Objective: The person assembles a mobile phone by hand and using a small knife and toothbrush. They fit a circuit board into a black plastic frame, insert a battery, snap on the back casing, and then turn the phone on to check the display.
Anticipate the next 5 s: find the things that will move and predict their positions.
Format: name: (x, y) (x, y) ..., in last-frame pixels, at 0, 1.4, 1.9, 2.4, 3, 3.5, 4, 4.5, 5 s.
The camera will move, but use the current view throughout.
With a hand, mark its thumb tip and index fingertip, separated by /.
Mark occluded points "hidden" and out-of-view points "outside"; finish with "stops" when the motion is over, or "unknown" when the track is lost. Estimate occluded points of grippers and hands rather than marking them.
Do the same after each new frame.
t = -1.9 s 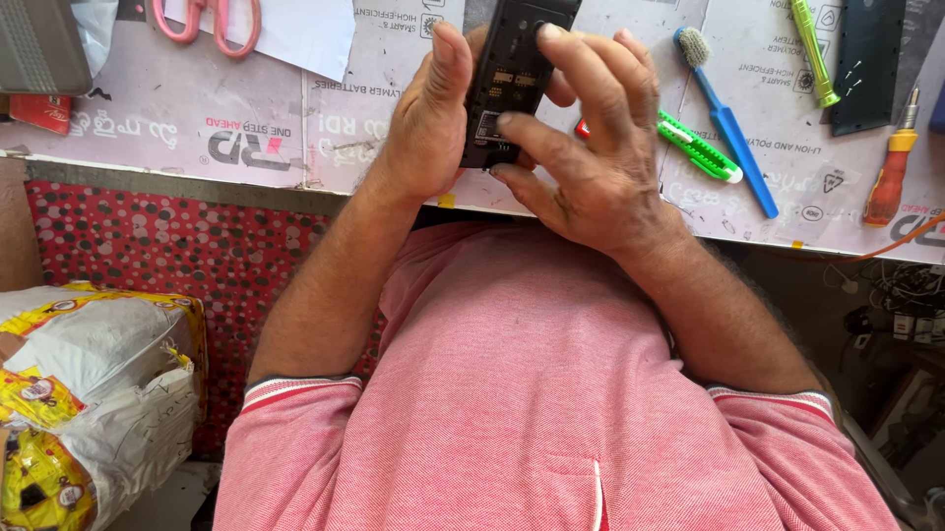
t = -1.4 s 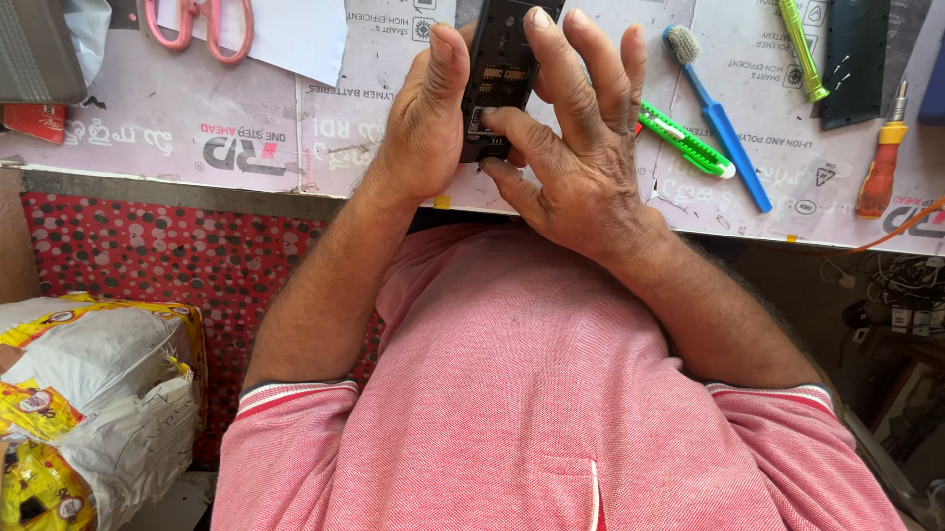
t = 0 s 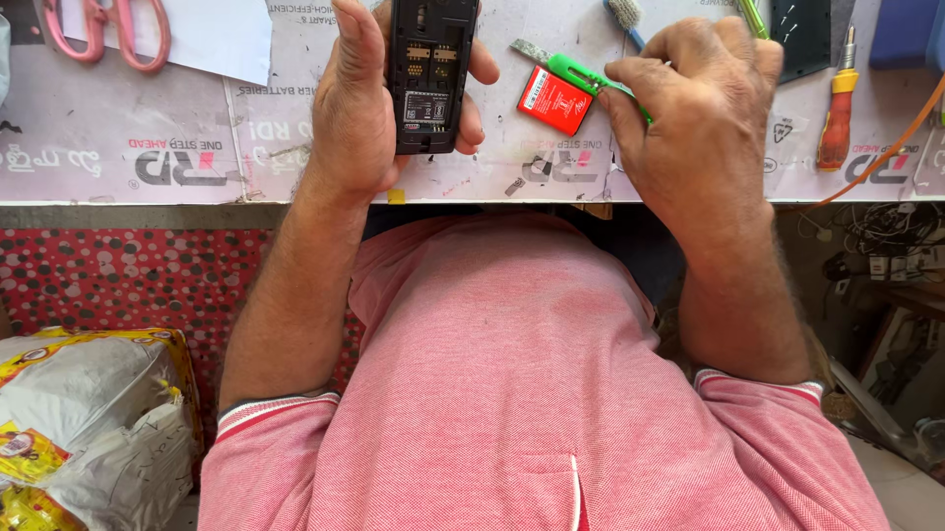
black Nokia mobile phone: (431, 62) (422, 66) (421, 65) (421, 61) (426, 78) (424, 52) (395, 43) (427, 47) (450, 40)
red phone battery: (555, 100) (555, 100) (563, 96) (545, 88) (434, 111) (422, 115) (407, 68) hidden hidden
green utility knife: (594, 83) (549, 58) (583, 92) stops
left hand: (336, 24)/(459, 23) (326, 26)/(454, 37) (323, 27)/(454, 31) (325, 25)/(453, 39) (334, 62)/(461, 63) (377, 39)/(454, 76) (384, 21)/outside (407, 44)/(400, 12) (408, 73)/outside
right hand: (615, 101)/(616, 76) (543, 140)/(552, 82) (555, 125)/(573, 57) (565, 61)/(566, 46) (455, 97)/(473, 83) (431, 97)/(441, 83) (447, 107)/(459, 75) (481, 88)/(465, 66) (491, 79)/(474, 65)

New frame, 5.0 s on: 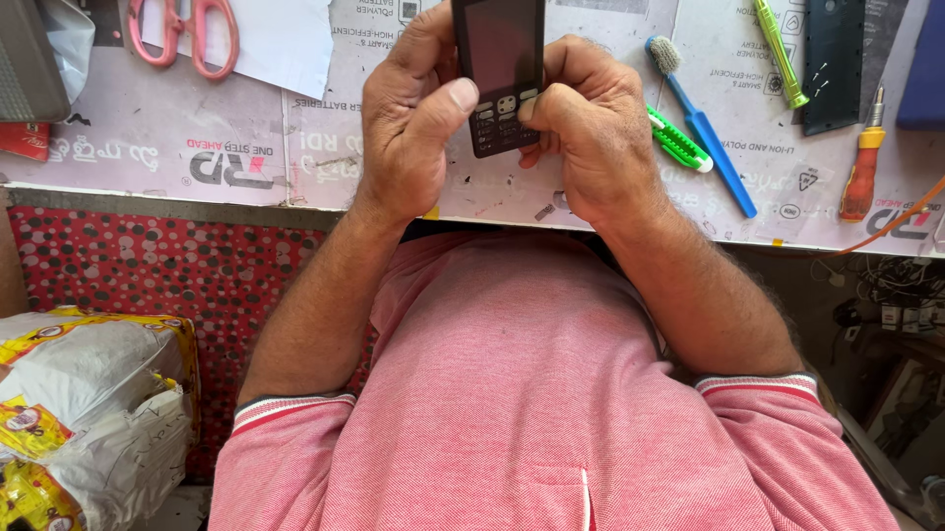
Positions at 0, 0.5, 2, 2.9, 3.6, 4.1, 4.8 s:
right hand: (533, 106)/(519, 91) (530, 100)/(514, 83) (531, 105)/(514, 91) (490, 170)/(512, 32) (493, 159)/(512, 41) (493, 157)/(511, 47) (493, 161)/(511, 49)

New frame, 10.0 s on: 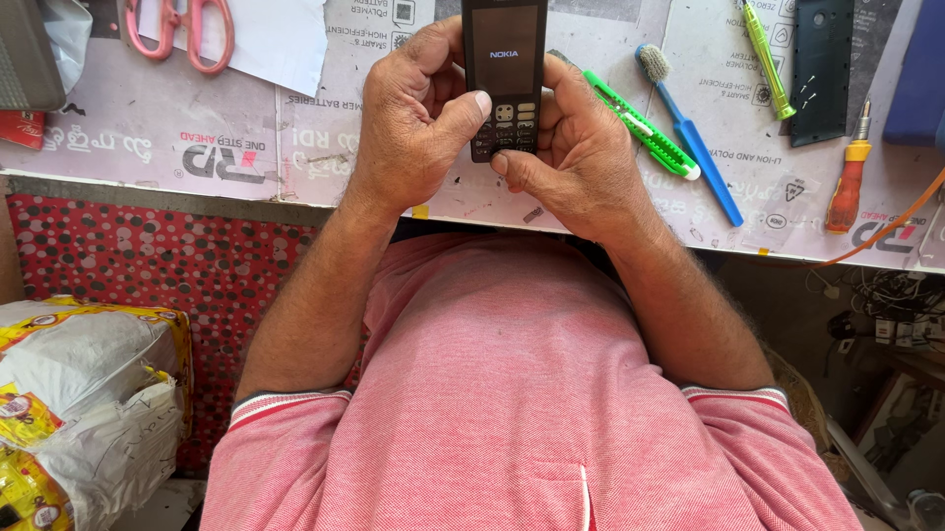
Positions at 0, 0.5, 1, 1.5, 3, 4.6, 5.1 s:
black Nokia mobile phone: (503, 74) (503, 73) (503, 73) (504, 71) (507, 77) (468, 39) (428, 44)
red phone battery: hidden hidden hidden hidden hidden (466, 84) (496, 32)
left hand: (476, 101)/(490, 32) (476, 99)/(491, 30) (476, 100)/(490, 33) (477, 96)/(491, 29) (469, 111)/(488, 38) (427, 33)/(488, 47) (388, 15)/(447, 15)
right hand: (495, 161)/(515, 56) (493, 162)/(513, 53) (493, 160)/(513, 55) (495, 159)/(513, 52) (499, 156)/(507, 73) (465, 147)/(485, 35) unknown

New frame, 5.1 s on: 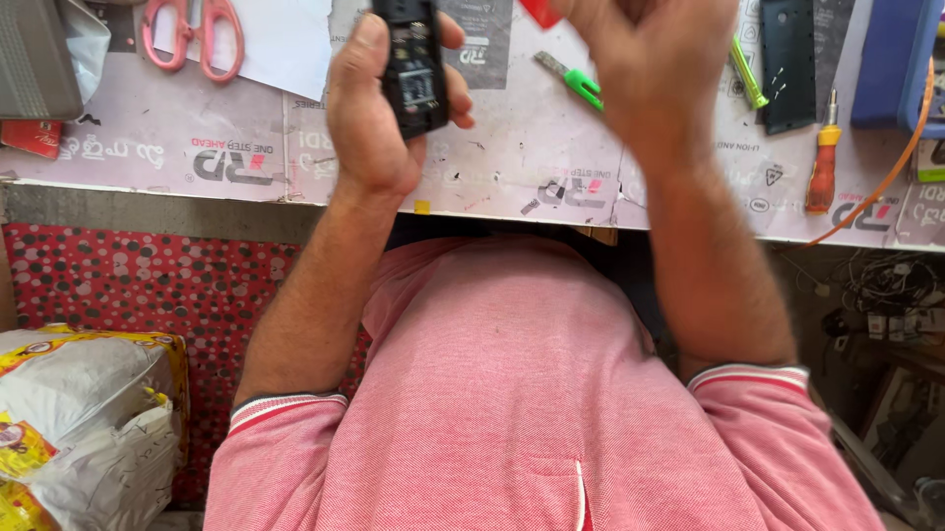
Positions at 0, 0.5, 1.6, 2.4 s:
black Nokia mobile phone: (412, 53) (438, 51) (462, 76) (552, 120)
red phone battery: (473, 35) outside stops
green utility knife: (586, 89) (586, 89) (552, 12) (570, 5)
left hand: (372, 28)/(428, 26) (448, 97)/(470, 48) (470, 89)/(482, 65) (555, 123)/(557, 69)

